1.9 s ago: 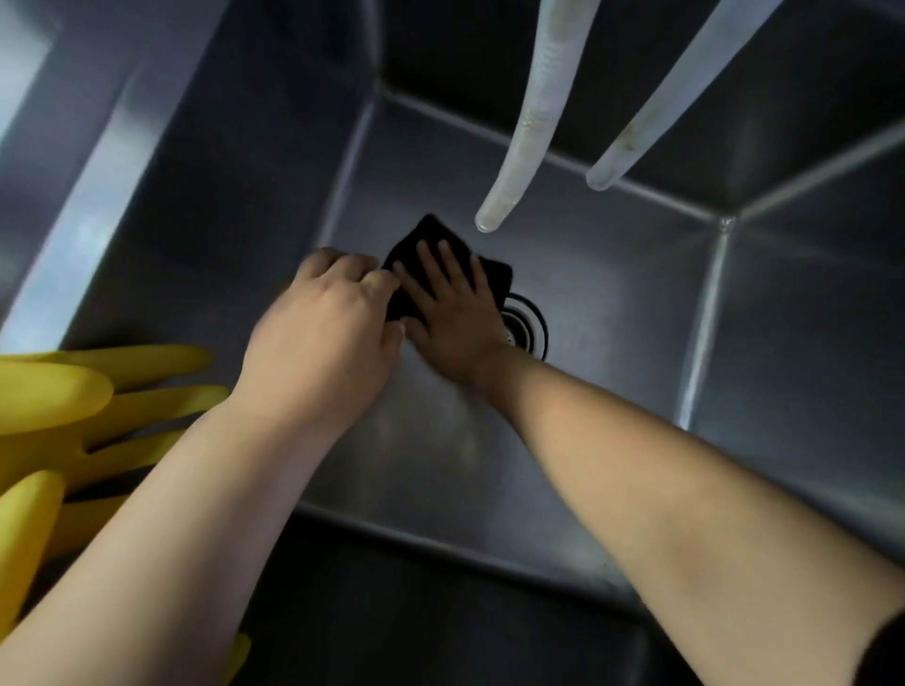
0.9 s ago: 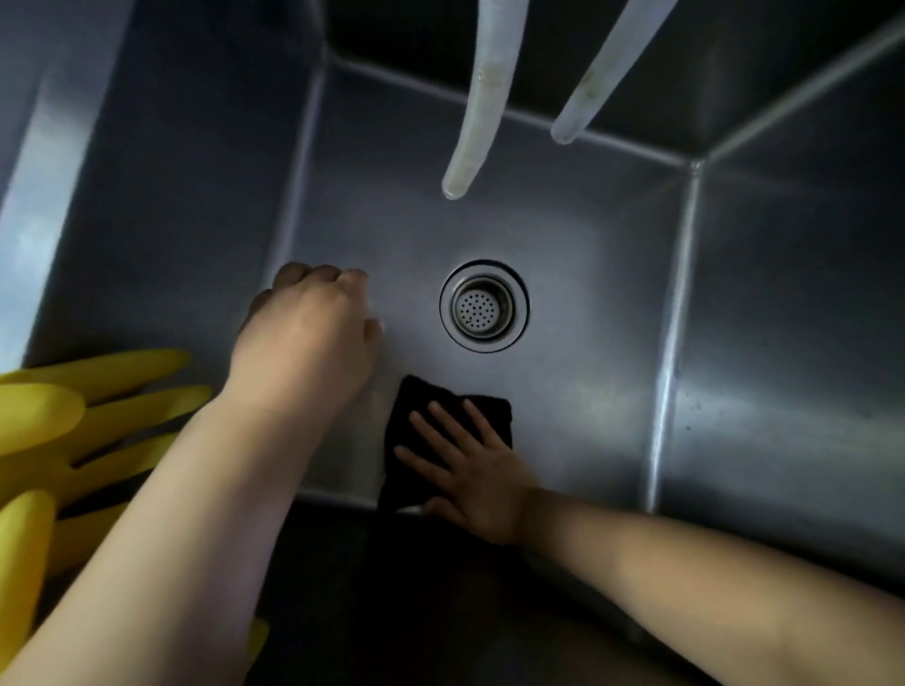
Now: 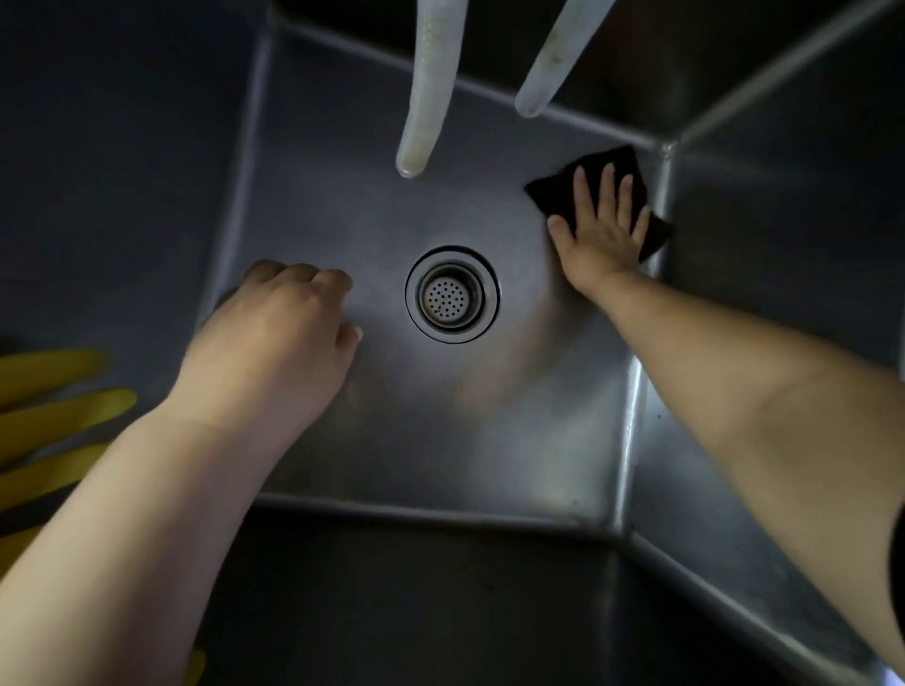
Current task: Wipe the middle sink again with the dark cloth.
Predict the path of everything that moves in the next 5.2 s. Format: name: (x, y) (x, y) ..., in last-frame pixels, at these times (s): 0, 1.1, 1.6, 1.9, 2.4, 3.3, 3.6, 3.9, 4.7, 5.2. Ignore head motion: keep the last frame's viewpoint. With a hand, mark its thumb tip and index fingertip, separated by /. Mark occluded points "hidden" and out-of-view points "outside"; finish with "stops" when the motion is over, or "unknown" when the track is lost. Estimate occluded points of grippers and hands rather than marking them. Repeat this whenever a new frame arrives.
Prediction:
dark brown cloth: (601, 201) (615, 410) (573, 275) (506, 286) (478, 297) (487, 288) (492, 288) (494, 291) (485, 283) (490, 282)
left hand: (351, 314)/(338, 279) (370, 319)/(364, 269) (361, 336)/(355, 292) (342, 318)/(352, 294) (396, 326)/(428, 279) (410, 329)/(429, 283) (410, 330)/(429, 279) (407, 327)/(429, 272) (410, 328)/(427, 281) (410, 328)/(427, 281)
right hand: (555, 222)/(582, 177) (584, 375)/(621, 429) (531, 279)/(569, 244) (464, 327)/(464, 291) (423, 320)/(429, 297) (429, 333)/(436, 281) (423, 323)/(439, 290) (447, 314)/(437, 286) (446, 330)/(452, 308) (449, 314)/(457, 308)

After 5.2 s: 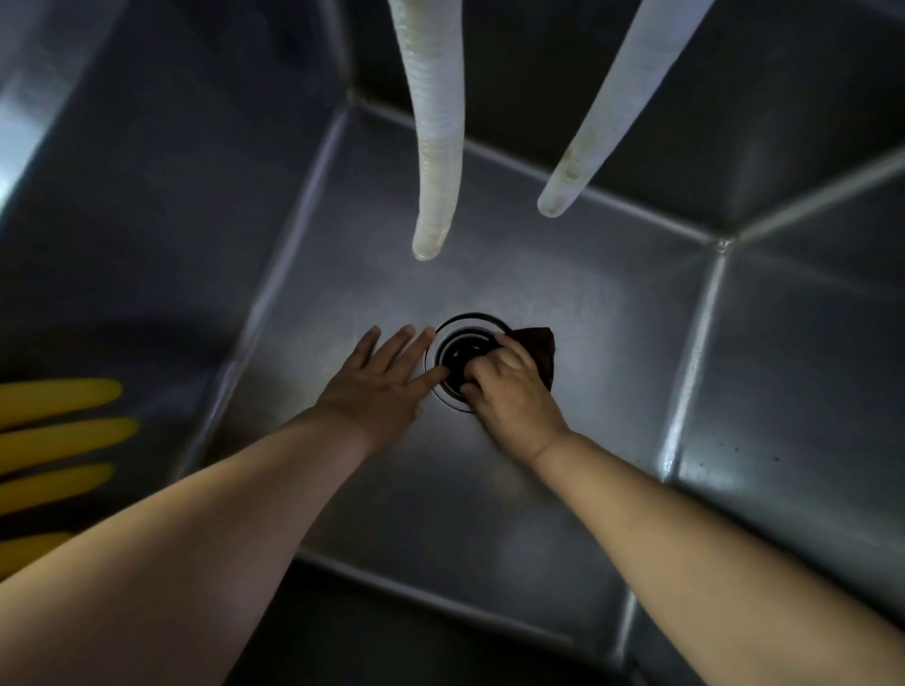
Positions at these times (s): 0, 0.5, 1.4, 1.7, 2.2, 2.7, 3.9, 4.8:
dark brown cloth: (512, 358) (563, 429) (388, 253) (472, 190) (306, 378) (427, 523) (503, 468) (428, 177)
left hand: (423, 392)/(448, 347) (419, 394)/(453, 348) (266, 416)/(274, 378) (238, 393)/(236, 372) (182, 391)/(216, 364) (246, 409)/(259, 377) (271, 411)/(316, 345) (267, 409)/(296, 358)
right hand: (464, 384)/(474, 378) (531, 452)/(555, 429) (380, 289)/(361, 247) (436, 214)/(448, 162) (290, 437)/(252, 386) (434, 589)/(380, 551) (474, 523)/(462, 451) (405, 215)/(397, 161)

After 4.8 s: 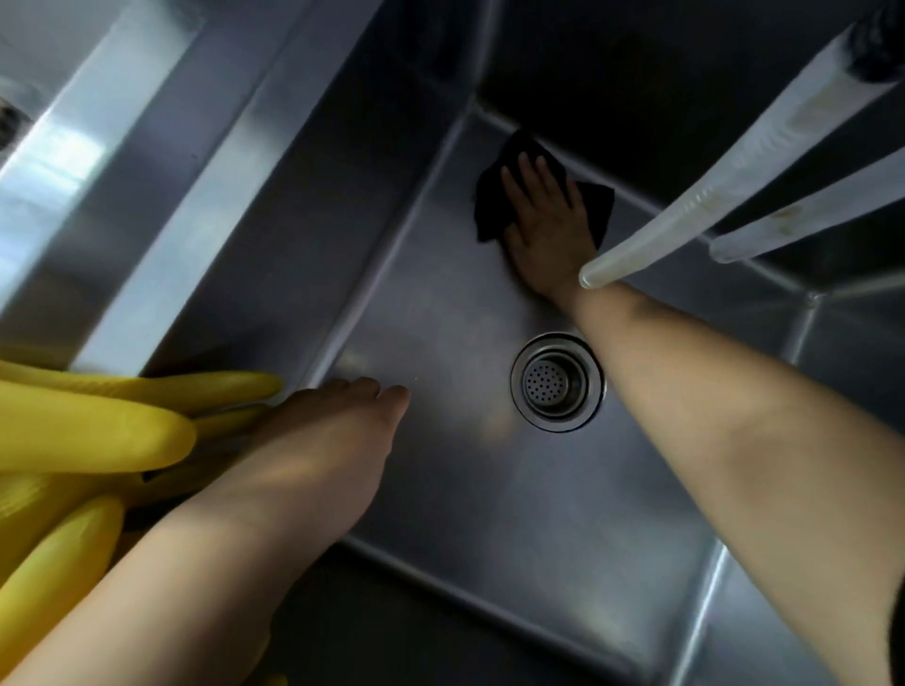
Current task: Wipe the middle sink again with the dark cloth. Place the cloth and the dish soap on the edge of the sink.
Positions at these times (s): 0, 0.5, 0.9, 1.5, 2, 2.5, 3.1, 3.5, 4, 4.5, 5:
dark brown cloth: (540, 195) (730, 309) (630, 454) (741, 346) (691, 495) (539, 659) outside hidden hidden hidden hidden
left hand: (396, 413)/(424, 365) (415, 415)/(432, 366) (414, 419)/(435, 373) (429, 439)/(441, 389) (417, 435)/(425, 391) (438, 433)/(456, 394) outside/(733, 603) unknown
right hand: (511, 230)/(509, 175) (692, 322)/(716, 277) (580, 490)/(592, 427) (696, 358)/(717, 313) (645, 510)/(669, 454) (570, 672)/(536, 612) outside/(799, 669) unknown

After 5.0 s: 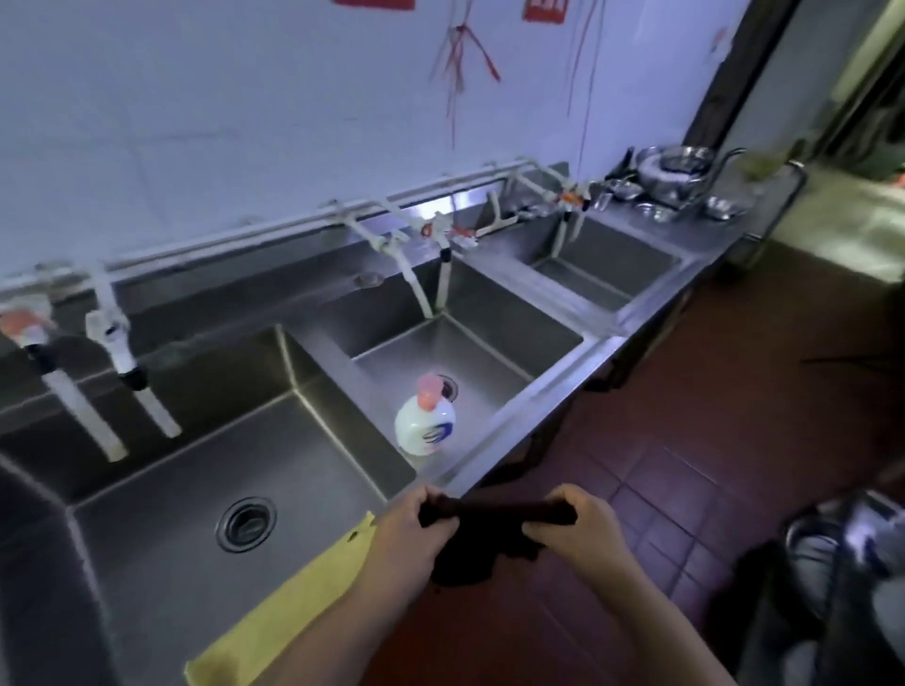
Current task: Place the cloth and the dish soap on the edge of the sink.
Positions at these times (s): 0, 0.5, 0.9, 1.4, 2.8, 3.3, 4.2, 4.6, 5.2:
dark brown cloth: (488, 535) (623, 405) (720, 350) (738, 290) (652, 235) (626, 242) (618, 236) (618, 236) hidden
left hand: (454, 523)/(450, 518) (602, 378)/(607, 367) (699, 315)/(704, 309) (732, 267)/(739, 257) (647, 220)/(648, 217) (617, 226)/(619, 221) (636, 241)/(633, 238) (627, 283)/(625, 276) (609, 298)/(612, 286)
right hand: (527, 533)/(542, 524) (669, 387)/(670, 376) (760, 328)/(764, 317) (782, 271)/(780, 262) (664, 208)/(662, 205) (634, 214)/(630, 213) (633, 226)/(631, 228) (623, 256)/(626, 256) (584, 265)/(589, 265)

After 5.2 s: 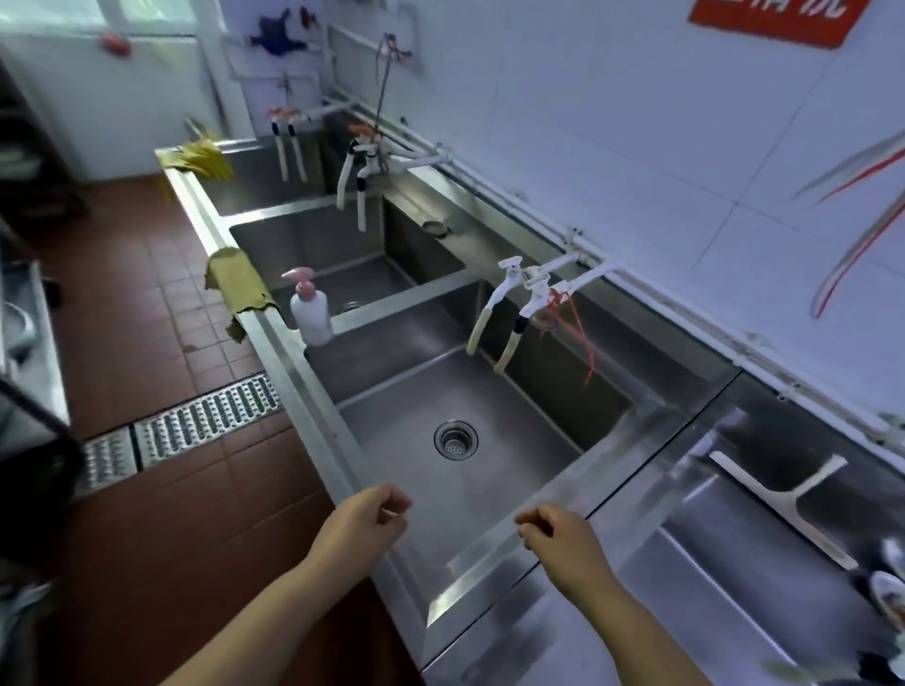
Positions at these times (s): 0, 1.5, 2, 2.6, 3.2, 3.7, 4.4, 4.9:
left hand: (401, 522)/(411, 511) (164, 254)/(168, 245) (205, 236)/(212, 234) (218, 215)/(217, 214) (197, 230)/(201, 228) (187, 238)/(190, 237) (186, 235)/(190, 234) (182, 257)/(187, 252)
right hand: (522, 525)/(513, 526) (222, 278)/(209, 274) (248, 285)/(241, 287) (245, 256)/(245, 253) (232, 272)/(228, 259) (222, 285)/(236, 273) (241, 260)/(244, 262) (240, 255)/(243, 257)

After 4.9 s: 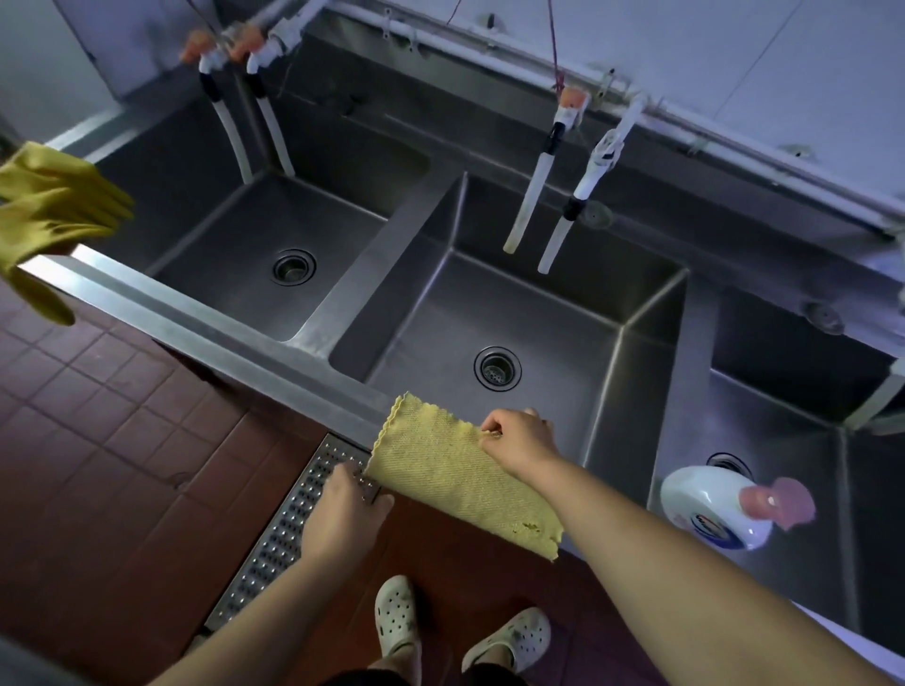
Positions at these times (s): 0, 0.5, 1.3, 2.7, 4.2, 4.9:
yellow cloth: (461, 475) (498, 364) (566, 372) (864, 549) outside outside
white dish soap bottle with pink pump: (724, 508) (724, 508) (724, 508) (868, 612) outside outside
left hand: (386, 493)/(358, 466) (465, 397)/(456, 394) (509, 323)/(521, 289) (856, 480)/(892, 490) outside outside
right hand: (480, 433)/(478, 430) (515, 346)/(521, 332) (616, 346)/(618, 305) outside outside outside

